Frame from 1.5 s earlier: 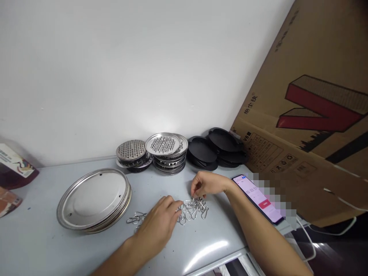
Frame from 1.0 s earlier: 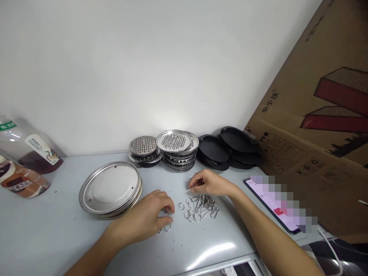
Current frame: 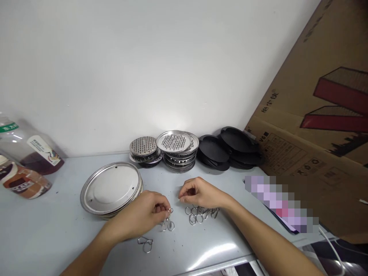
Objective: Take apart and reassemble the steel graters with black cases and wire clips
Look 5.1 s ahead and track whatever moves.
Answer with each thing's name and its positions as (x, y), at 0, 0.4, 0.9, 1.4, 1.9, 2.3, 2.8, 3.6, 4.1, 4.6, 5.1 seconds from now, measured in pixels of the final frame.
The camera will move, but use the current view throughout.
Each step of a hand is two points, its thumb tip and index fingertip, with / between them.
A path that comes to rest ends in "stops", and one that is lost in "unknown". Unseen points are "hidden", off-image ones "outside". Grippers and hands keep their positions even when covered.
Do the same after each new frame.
steel wire clip: (169, 215) (173, 192) (175, 190) (188, 182) (177, 188) (178, 190) (176, 192) (176, 188) (176, 185) (177, 177) (200, 194)
steel key ring: (170, 211) (171, 190) (172, 192) (190, 190) (174, 191) (174, 190) (173, 195) (174, 188) (173, 184) (188, 206) (190, 211)
steel wire clip: hidden hidden (171, 202) (163, 216) (154, 230) stops
left hand: (170, 212)/(170, 219) (174, 191)/(173, 191) (174, 192)/(174, 195) (178, 203)/(173, 210) (173, 195)/(173, 197) (174, 191)/(175, 192) (173, 187)/(176, 191) (174, 191)/(175, 190) (172, 192)/(172, 190) (182, 205)/(185, 206) (185, 210)/(197, 210)
right hand: (181, 201)/(179, 201) (174, 199)/(169, 199) (180, 188)/(176, 188) (187, 181)/(186, 183) (180, 191)/(173, 186) (178, 194)/(174, 188) (179, 193)/(173, 189) (179, 190)/(170, 187) (180, 188)/(174, 184) (180, 182)/(174, 180) (203, 196)/(202, 196)

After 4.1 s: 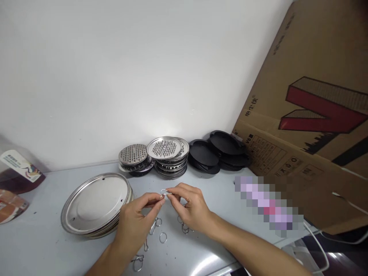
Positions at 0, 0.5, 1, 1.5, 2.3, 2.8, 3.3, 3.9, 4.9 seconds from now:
steel wire clip: (167, 194) (168, 185) (193, 201) hidden hidden hidden hidden hidden hidden
steel key ring: (163, 192) (179, 215) (182, 220) (180, 220) hidden hidden hidden hidden hidden
steel wire clip: (154, 226) hidden hidden hidden (158, 227) (161, 226) (163, 210) (166, 203) (166, 195)
steel key ring: (163, 238) hidden hidden hidden hidden (158, 232) (162, 209) (165, 203) (164, 197)
left hand: (162, 201)/(163, 199) (173, 214)/(176, 215) (176, 219)/(189, 218) (175, 220)/(180, 215) (158, 236)/(160, 224) (156, 229)/(161, 231) (162, 201)/(163, 210) (166, 203)/(166, 201) (166, 202)/(163, 201)
right hand: (171, 196)/(164, 192) (171, 190)/(164, 188) (196, 202)/(194, 202) (184, 194)/(181, 195) (175, 204)/(171, 205) (174, 223)/(168, 222) (167, 222)/(166, 210) (168, 205)/(171, 202) (168, 198)/(161, 192)

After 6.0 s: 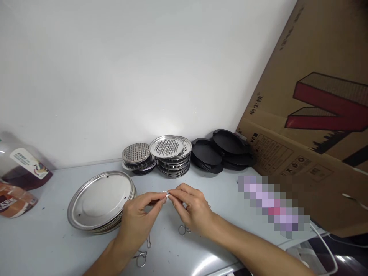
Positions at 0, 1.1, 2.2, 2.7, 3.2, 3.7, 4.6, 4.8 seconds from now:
steel wire clip: (168, 195) (170, 200) (193, 202) hidden hidden hidden hidden hidden
steel wire clip: hidden hidden hidden (148, 225) (164, 216) (166, 203) (167, 199) (164, 200)
steel key ring: hidden hidden hidden (150, 221) (164, 215) (163, 210) (161, 201) (161, 200)
left hand: (164, 200)/(167, 196) (163, 200)/(168, 194) (160, 207)/(171, 203) (137, 226)/(156, 225) (157, 219)/(164, 222) (156, 214)/(161, 217) (160, 198)/(161, 197) (160, 198)/(164, 200)
right hand: (173, 199)/(164, 194) (170, 198)/(167, 194) (197, 200)/(195, 204) (191, 192)/(186, 195) (183, 198)/(177, 200) (174, 202)/(168, 201) (172, 198)/(168, 196) (173, 205)/(168, 201)

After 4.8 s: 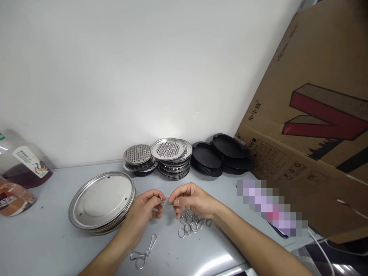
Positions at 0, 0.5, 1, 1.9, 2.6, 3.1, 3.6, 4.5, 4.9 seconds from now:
steel wire clip: (165, 201) (176, 200) (168, 197) (168, 195) (169, 201) (183, 186) hidden hidden hidden
steel key ring: (162, 201) (173, 199) (165, 197) (166, 196) (166, 199) (182, 210) hidden hidden hidden
steel wire clip: (137, 255) (137, 255) (137, 255) hidden hidden hidden (143, 257) (167, 206) (170, 199)
steel key ring: (140, 263) (140, 263) (140, 263) hidden hidden hidden (141, 264) (166, 207) (168, 201)
left hand: (161, 199)/(165, 202) (172, 201)/(173, 200) (166, 195)/(166, 200) (165, 200)/(168, 196) (167, 200)/(168, 196) (181, 213)/(184, 215) (140, 267)/(156, 234) (165, 202)/(166, 200) (166, 205)/(167, 201)
right hand: (174, 206)/(169, 202) (174, 191)/(170, 191) (169, 199)/(165, 196) (170, 198)/(162, 200) (171, 199)/(167, 198) (185, 190)/(182, 190) (195, 194)/(191, 199) (172, 225)/(158, 206) (172, 200)/(171, 198)

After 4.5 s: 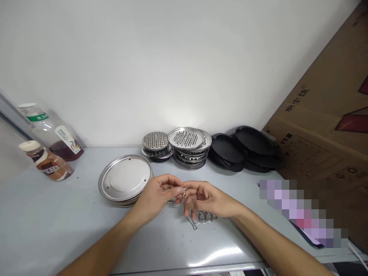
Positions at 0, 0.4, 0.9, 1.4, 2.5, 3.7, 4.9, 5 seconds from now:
steel wire clip: (184, 192) (186, 186) (190, 192) (189, 185) (184, 183) (186, 182) (204, 191) hidden
steel key ring: (182, 193) (184, 188) (187, 194) (186, 185) (177, 184) (183, 182) hidden hidden
left hand: (183, 188)/(183, 187) (183, 190)/(184, 187) (186, 191)/(190, 193) (182, 186)/(183, 188) (180, 180)/(178, 183) (180, 183)/(184, 182) (172, 203)/(182, 194) (172, 205)/(180, 200)
right hand: (189, 210)/(175, 191) (190, 187)/(188, 185) (189, 186)/(185, 190) (189, 196)/(182, 181) (185, 187)/(180, 185) (184, 184)/(183, 196) (204, 191)/(204, 195) (200, 185)/(202, 191)

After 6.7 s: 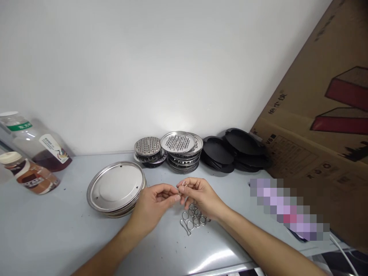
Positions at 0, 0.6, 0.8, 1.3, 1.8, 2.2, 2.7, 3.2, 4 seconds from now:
steel wire clip: (183, 186) (181, 194) (177, 187) (178, 193) (177, 193) (176, 190) (181, 188) (183, 184) (204, 174)
steel key ring: (180, 193) (177, 192) (174, 187) (176, 193) (174, 191) (173, 190) (178, 188) (178, 185) (201, 206)
left hand: (180, 196)/(180, 196) (181, 193)/(176, 197) (177, 189)/(172, 192) (177, 191)/(180, 189) (173, 187)/(175, 186) (173, 188)/(173, 189) (176, 193)/(180, 187) (177, 192)/(182, 186) (191, 211)/(200, 207)
right hand: (179, 188)/(177, 188) (179, 190)/(176, 189) (179, 196)/(173, 184) (176, 196)/(172, 191) (181, 195)/(177, 191) (180, 195)/(171, 190) (183, 191)/(173, 185) (179, 186)/(171, 188) (198, 169)/(194, 172)

